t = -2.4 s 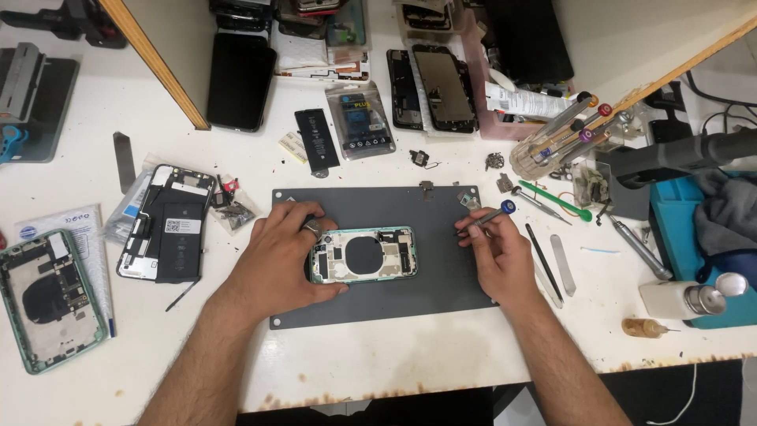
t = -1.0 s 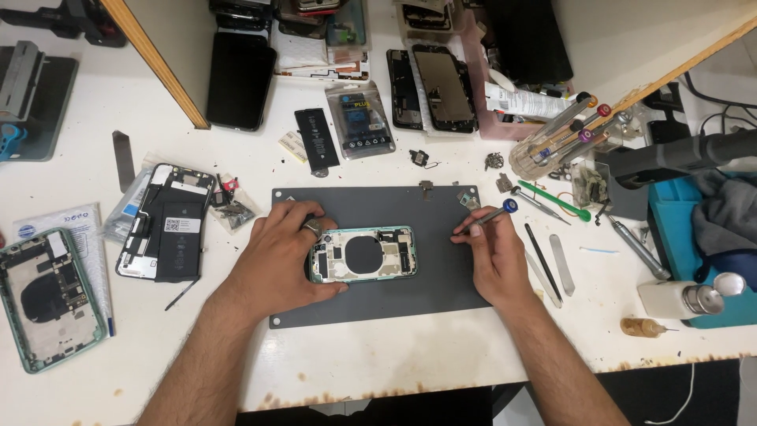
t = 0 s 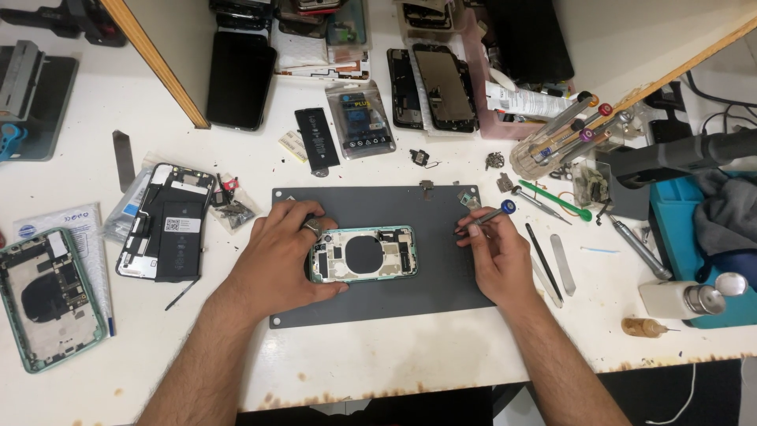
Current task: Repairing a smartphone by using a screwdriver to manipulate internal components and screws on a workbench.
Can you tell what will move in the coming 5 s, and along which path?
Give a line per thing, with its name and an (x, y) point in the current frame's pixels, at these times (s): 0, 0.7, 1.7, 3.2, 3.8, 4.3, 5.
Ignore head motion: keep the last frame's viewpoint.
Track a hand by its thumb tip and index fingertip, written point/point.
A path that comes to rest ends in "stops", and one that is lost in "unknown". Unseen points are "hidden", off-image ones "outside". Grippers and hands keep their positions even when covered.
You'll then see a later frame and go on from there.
blue-capped precision screwdriver: (486, 218) (493, 213) (489, 217) (486, 218) (448, 235) (443, 246) (439, 246)
right hand: (476, 228)/(471, 216) (484, 224)/(479, 210) (477, 226)/(473, 213) (474, 229)/(470, 215) (434, 255)/(451, 209) (432, 263)/(460, 222) (430, 264)/(451, 226)

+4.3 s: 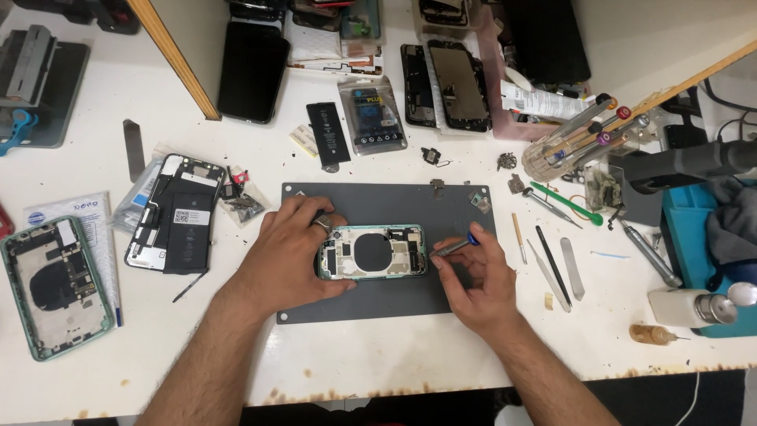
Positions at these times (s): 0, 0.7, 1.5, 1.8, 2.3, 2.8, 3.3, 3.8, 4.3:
blue-capped precision screwdriver: (454, 247) (449, 247) (441, 253) (437, 255) (439, 256) (497, 222) (493, 221) (488, 221) (483, 223)
right hand: (442, 264)/(472, 223) (440, 264)/(463, 227) (442, 262)/(447, 233) (436, 265)/(439, 238) (436, 264)/(442, 237) (471, 240)/(523, 198) (476, 235)/(517, 196) (474, 235)/(508, 200) (468, 240)/(497, 201)

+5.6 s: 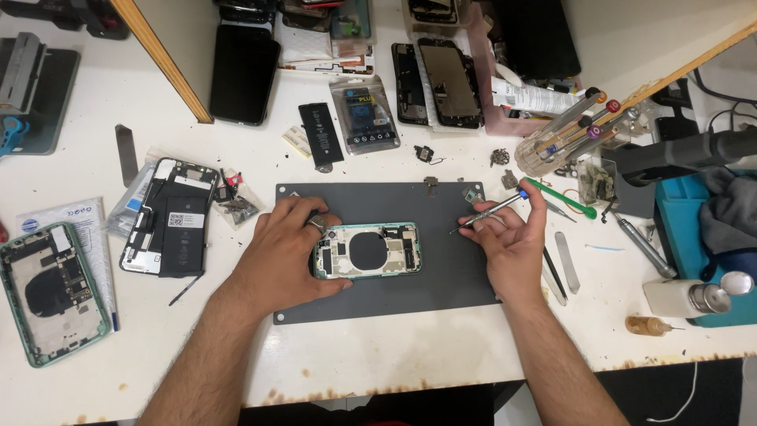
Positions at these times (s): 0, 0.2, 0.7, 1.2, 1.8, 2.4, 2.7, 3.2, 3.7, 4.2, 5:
blue-capped precision screwdriver: (492, 211) (492, 211) (492, 211) (493, 210) (493, 210) (493, 210) (494, 210) (493, 212) (492, 218) (447, 254) (443, 253)
right hand: (479, 227)/(524, 181) (478, 227)/(523, 181) (478, 228)/(522, 182) (479, 228)/(523, 181) (478, 228)/(522, 182) (480, 228)/(522, 181) (480, 228)/(523, 183) (477, 231)/(518, 187) (473, 236)/(520, 194) (440, 272)/(463, 236) (436, 269)/(453, 236)

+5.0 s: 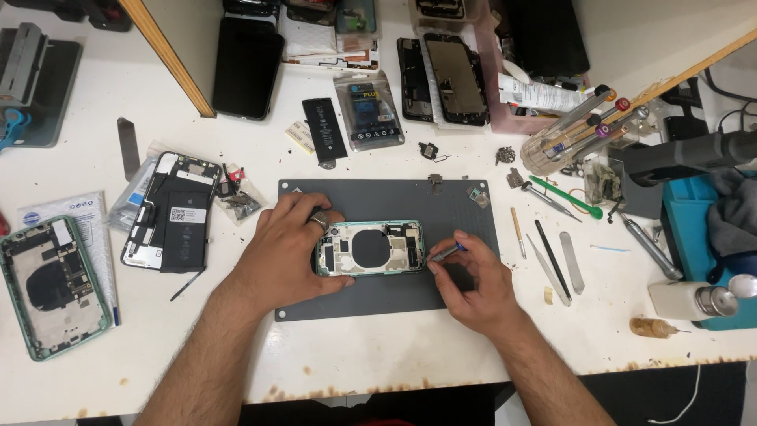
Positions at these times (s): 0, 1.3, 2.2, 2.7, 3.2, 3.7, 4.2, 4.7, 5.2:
blue-capped precision screwdriver: (446, 252) (438, 263) (452, 249) (487, 224) (502, 217) stops
right hand: (439, 268)/(457, 235) (434, 269)/(441, 250) (440, 265)/(461, 229) (466, 238)/(507, 200) (482, 224)/(528, 194) (480, 226)/(521, 192) (481, 233)/(535, 187) stops

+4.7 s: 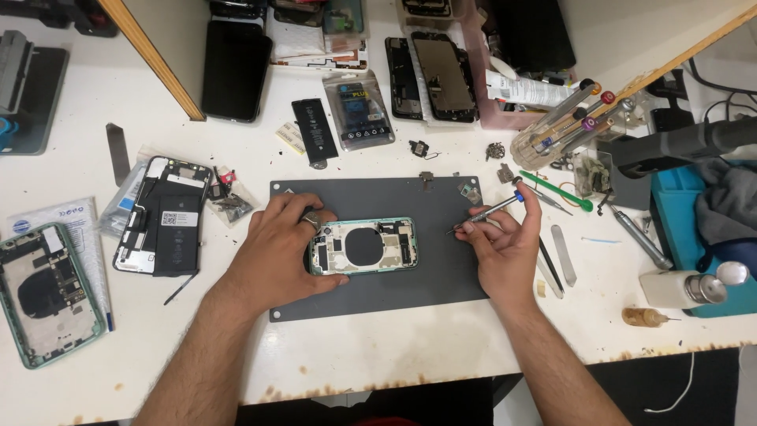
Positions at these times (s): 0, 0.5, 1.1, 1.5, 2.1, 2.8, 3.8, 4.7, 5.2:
blue-capped precision screwdriver: (491, 211) (493, 211) (494, 211) (494, 211) (454, 253) (448, 251) (434, 258) (430, 257) (437, 256)
right hand: (471, 228)/(522, 186) (474, 228)/(526, 185) (474, 229)/(525, 185) (475, 230)/(525, 186) (437, 273)/(480, 232) (435, 268)/(471, 230) (426, 265)/(430, 252) (426, 264)/(426, 254) (435, 266)/(437, 250)

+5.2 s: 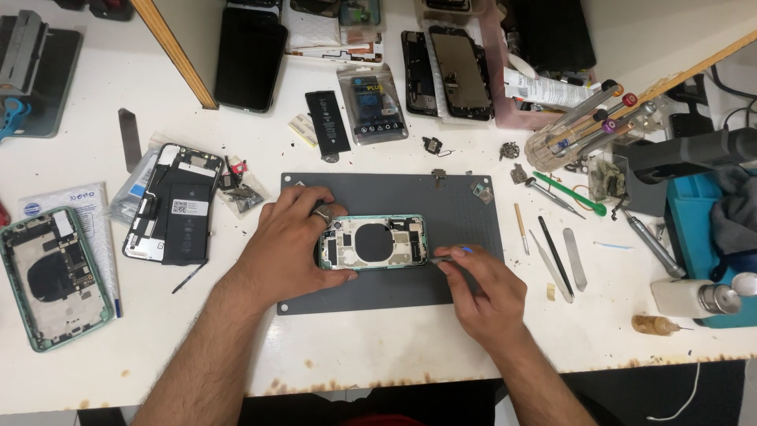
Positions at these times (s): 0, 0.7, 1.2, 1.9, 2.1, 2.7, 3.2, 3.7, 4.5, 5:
blue-capped precision screwdriver: (450, 256) (440, 258) (461, 247) (506, 221) (519, 222) (460, 242) (453, 244) (442, 244) (450, 241) (460, 248)
right hand: (447, 266)/(451, 250) (443, 270)/(445, 245) (449, 263)/(478, 227) (488, 232)/(495, 215) (499, 231)/(508, 213) (448, 257)/(487, 217) (442, 258)/(469, 224) (430, 262)/(452, 223) (438, 259)/(465, 218) (444, 264)/(477, 226)

